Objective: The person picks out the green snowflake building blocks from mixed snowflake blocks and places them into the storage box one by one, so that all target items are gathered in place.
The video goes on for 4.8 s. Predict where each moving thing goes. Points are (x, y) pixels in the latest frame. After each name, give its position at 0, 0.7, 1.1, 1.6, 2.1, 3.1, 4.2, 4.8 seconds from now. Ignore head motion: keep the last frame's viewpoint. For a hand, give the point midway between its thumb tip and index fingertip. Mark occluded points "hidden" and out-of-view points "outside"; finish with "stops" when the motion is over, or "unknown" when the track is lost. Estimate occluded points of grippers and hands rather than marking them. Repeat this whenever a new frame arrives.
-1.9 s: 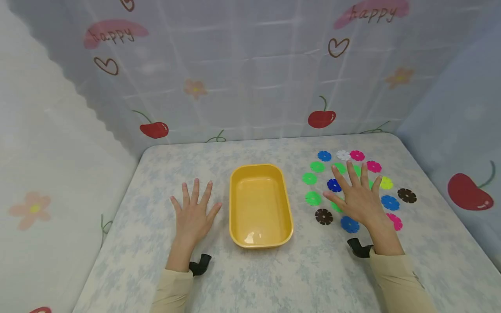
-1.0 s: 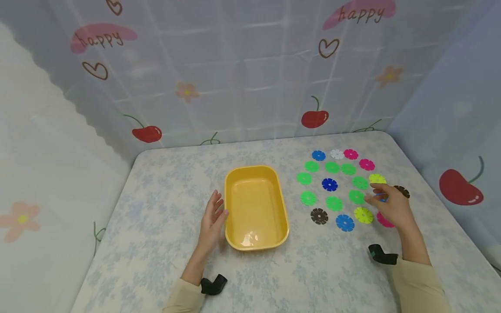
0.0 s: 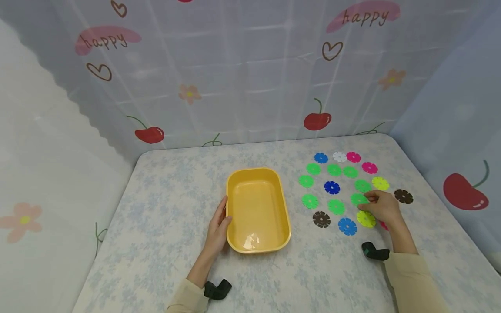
green snowflake block: (359, 200) (360, 200) (354, 191) (311, 178) (272, 179) (245, 189) stops
right hand: (364, 202) (368, 198) (362, 189) (321, 176) (280, 176) (253, 187) (251, 187) (263, 187)

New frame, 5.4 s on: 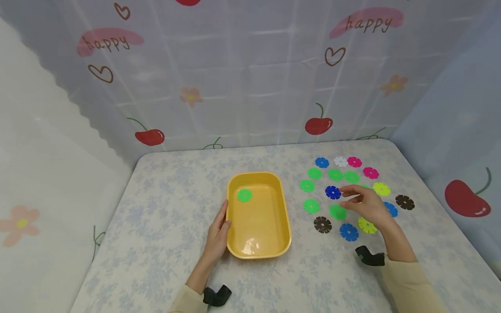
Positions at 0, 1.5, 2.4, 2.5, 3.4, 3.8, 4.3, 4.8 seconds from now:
green snowflake block: (338, 212) (339, 210) (335, 200) (330, 199) (263, 197) (249, 203) (248, 208) (248, 210)
right hand: (340, 197) (343, 210) (342, 198) (337, 195) (270, 194) (256, 201) (253, 205) (253, 206)

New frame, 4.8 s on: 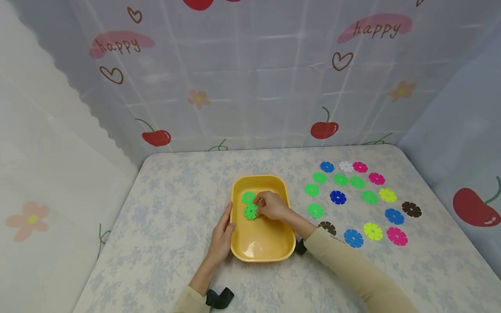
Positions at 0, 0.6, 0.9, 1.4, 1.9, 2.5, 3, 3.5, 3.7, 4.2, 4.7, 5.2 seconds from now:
right hand: (257, 208) (258, 209) (258, 209) (258, 209) (255, 204) (307, 203) (321, 206) (319, 209) (319, 209) (319, 210) (322, 206) (323, 198)

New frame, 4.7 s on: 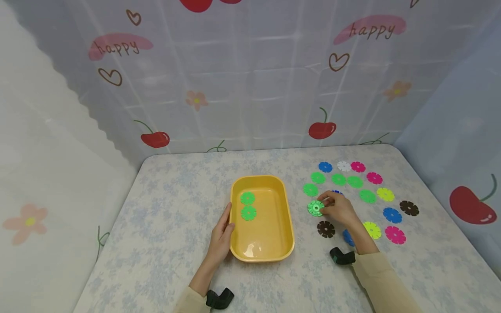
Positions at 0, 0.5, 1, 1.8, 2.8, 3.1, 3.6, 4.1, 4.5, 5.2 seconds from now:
green snowflake block: (315, 208) (314, 201) (287, 199) (253, 220) (252, 229) stops
right hand: (321, 206) (322, 198) (295, 195) (260, 216) (258, 223) (259, 222) (258, 222) (258, 222) (258, 222) (274, 202)

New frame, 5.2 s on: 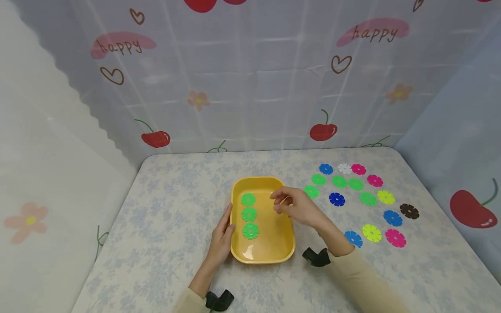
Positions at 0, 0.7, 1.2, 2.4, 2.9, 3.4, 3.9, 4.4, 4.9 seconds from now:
green snowflake block: (312, 191) (312, 191) (311, 192) (313, 192) (310, 192) (285, 201) (256, 232) (253, 246) (252, 249)
right hand: (275, 203) (319, 185) (315, 191) (321, 189) (317, 188) (293, 198) (263, 228) (260, 240) (258, 244)

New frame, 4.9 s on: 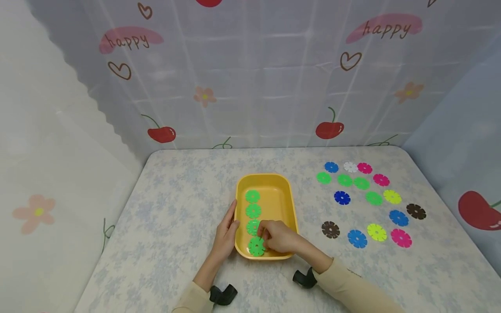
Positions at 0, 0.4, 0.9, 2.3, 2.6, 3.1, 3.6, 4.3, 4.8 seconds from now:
right hand: (263, 241) (264, 240) (264, 238) (334, 165) (331, 168) (330, 174) (328, 178) (329, 178) (328, 171)

